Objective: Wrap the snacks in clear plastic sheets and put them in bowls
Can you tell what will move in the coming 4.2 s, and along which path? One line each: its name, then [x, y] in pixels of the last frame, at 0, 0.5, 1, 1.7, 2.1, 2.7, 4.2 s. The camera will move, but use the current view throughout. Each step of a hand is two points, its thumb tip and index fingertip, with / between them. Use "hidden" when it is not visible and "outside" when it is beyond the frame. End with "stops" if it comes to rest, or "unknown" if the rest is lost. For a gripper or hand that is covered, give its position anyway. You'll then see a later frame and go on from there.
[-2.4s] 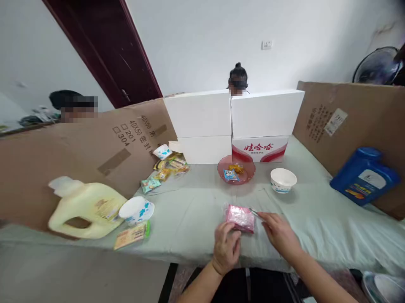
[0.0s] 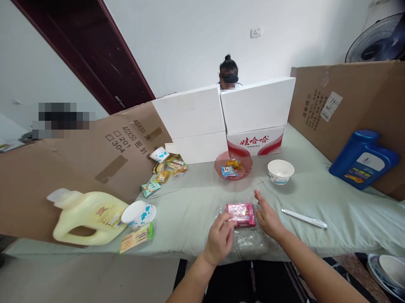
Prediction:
pink snack packet: [240, 215] [242, 214] [241, 199] [236, 152] [244, 166] stops
clear plastic sheet: [244, 231] [242, 216] [242, 216] [242, 216] [242, 216] [239, 220] [233, 221]
left hand: [232, 230]/[240, 222] [239, 228]/[239, 204] [233, 210]/[246, 203] [236, 161]/[237, 151] [247, 203]/[251, 197] [224, 260]/[227, 236] [249, 243]/[247, 222]
right hand: [258, 208]/[257, 190] [255, 206]/[249, 196] [253, 206]/[249, 198] [252, 207]/[248, 198] [252, 207]/[249, 197] [265, 244]/[258, 222] [269, 217]/[265, 207]

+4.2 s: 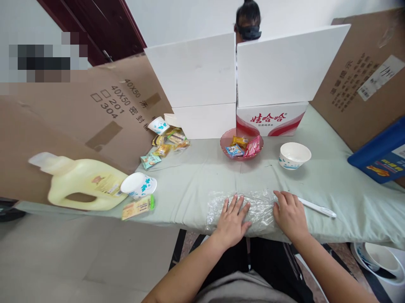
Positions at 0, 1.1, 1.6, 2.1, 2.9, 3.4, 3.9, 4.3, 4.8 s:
clear plastic sheet: [248, 210] [253, 202] [252, 203] [252, 202] [273, 217] [267, 213] [257, 206] [263, 210] [265, 213]
left hand: [251, 223]/[251, 204] [213, 215]/[218, 215] [220, 193]/[220, 194] [217, 190]/[217, 185] [234, 204]/[232, 195] [248, 221]/[258, 215] [248, 221]/[255, 216] [248, 221]/[256, 215] [251, 226]/[258, 217]
right hand: [275, 202]/[272, 191] [284, 226]/[277, 222] [277, 200]/[278, 203] [269, 200]/[270, 191] [292, 239]/[279, 227] [271, 217]/[265, 219] [253, 192]/[251, 188] [254, 192]/[254, 193] [250, 193]/[248, 194]

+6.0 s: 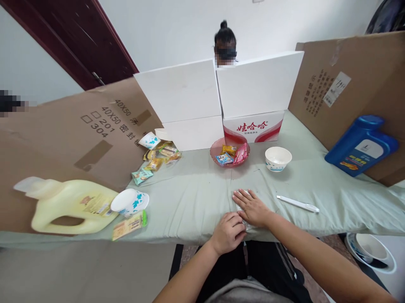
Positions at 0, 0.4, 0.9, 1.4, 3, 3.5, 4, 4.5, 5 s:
clear plastic sheet: [246, 219] [242, 208] [246, 207] [244, 206] hidden [277, 161] stops
white utility knife: [298, 204] [298, 204] [298, 204] [298, 204] [298, 204] [298, 204] [298, 204] [298, 204] [288, 201]
golden yellow snack packet: hidden hidden hidden hidden hidden hidden [202, 172] [245, 208] [239, 205]
clear plastic sheet: hidden hidden hidden hidden hidden hidden [202, 171] [242, 206] [238, 203]
left hand: [246, 233]/[247, 231] [244, 229]/[246, 232] [239, 200]/[240, 202] [238, 197]/[238, 199] [223, 203]/[224, 202] [177, 160]/[170, 153] [201, 178]/[200, 170] [233, 193]/[233, 187] [238, 210]/[233, 195]
right hand: [238, 212]/[232, 198] [242, 218]/[237, 204] [251, 205]/[248, 200] [250, 197]/[250, 199] [269, 143]/[272, 151] unknown

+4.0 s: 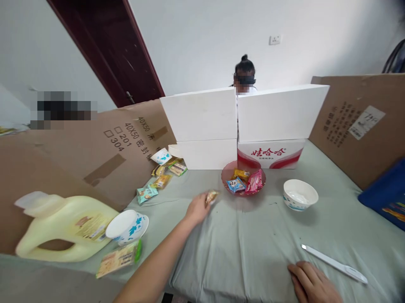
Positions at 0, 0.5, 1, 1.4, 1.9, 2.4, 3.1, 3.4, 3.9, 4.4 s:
white utility knife: [334, 263] [334, 263] [320, 257] [308, 251] [345, 272] stops
golden yellow snack packet: [211, 198] [262, 257] [254, 252] [262, 254] [258, 259] [263, 249] [265, 252] [265, 261] [265, 256] [241, 223]
clear plastic sheet: [211, 197] [259, 254] [253, 247] [258, 249] [256, 251] [261, 238] [262, 237] [260, 263] [255, 264] [255, 264]
left hand: [209, 205]/[209, 194] [247, 234]/[247, 224] [252, 259]/[247, 236] [256, 267]/[253, 241] [244, 251]/[246, 250] [229, 237]/[224, 229] [245, 241]/[252, 232] outside [262, 269]/[263, 244] [238, 234]/[235, 218]
right hand: [293, 279]/[289, 269] [302, 277]/[296, 270] [271, 260]/[260, 251] [314, 255]/[307, 248] [278, 252]/[273, 247] [303, 266]/[299, 255] [289, 254]/[285, 253] outside [277, 255]/[271, 234] [276, 259]/[279, 234]

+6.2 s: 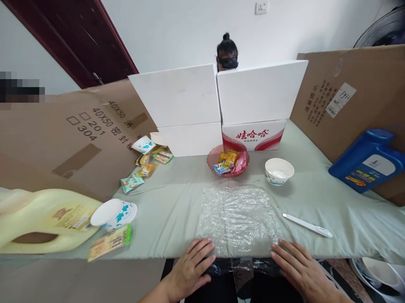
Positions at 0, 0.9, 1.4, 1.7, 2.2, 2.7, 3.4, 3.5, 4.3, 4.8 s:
clear plastic sheet: [240, 227] [233, 221] [233, 221] [233, 221] [234, 221] [239, 224] [234, 227] [233, 227] [237, 221] [238, 219]
left hand: [207, 271]/[218, 261] [206, 216]/[200, 201] [203, 221]/[200, 204] [200, 212]/[200, 217] [200, 214]/[199, 218] [227, 234]/[232, 216] [227, 244]/[229, 215] [218, 242]/[218, 213] [203, 216]/[205, 218] [208, 211]/[207, 207]
right hand: [285, 269]/[269, 256] [261, 209]/[259, 202] [259, 209]/[259, 202] [260, 209]/[259, 203] [261, 212]/[262, 201] [263, 213]/[261, 203] [239, 238]/[238, 213] [249, 238]/[249, 213] [269, 218]/[268, 220] [263, 212]/[265, 204]

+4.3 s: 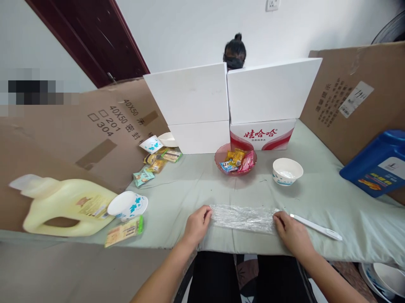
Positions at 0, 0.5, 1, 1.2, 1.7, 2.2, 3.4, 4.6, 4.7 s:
clear plastic sheet: [242, 219] [243, 217] [244, 218] [251, 229] [242, 224] [240, 223] [246, 236] [234, 221] [234, 221]
left hand: [210, 212]/[212, 214] [215, 207]/[214, 204] [222, 224]/[219, 205] [222, 221]/[224, 213] [252, 248]/[257, 238] [240, 242]/[250, 239] [236, 231]/[241, 221] [231, 227]/[235, 214] [232, 225]/[235, 219]
right hand: [275, 217]/[274, 219] [269, 211]/[272, 203] [270, 248]/[268, 220] [293, 261]/[279, 247] [266, 235]/[259, 238] [231, 213]/[227, 209] [261, 259]/[247, 248] [235, 208]/[235, 210] [234, 209]/[235, 210]

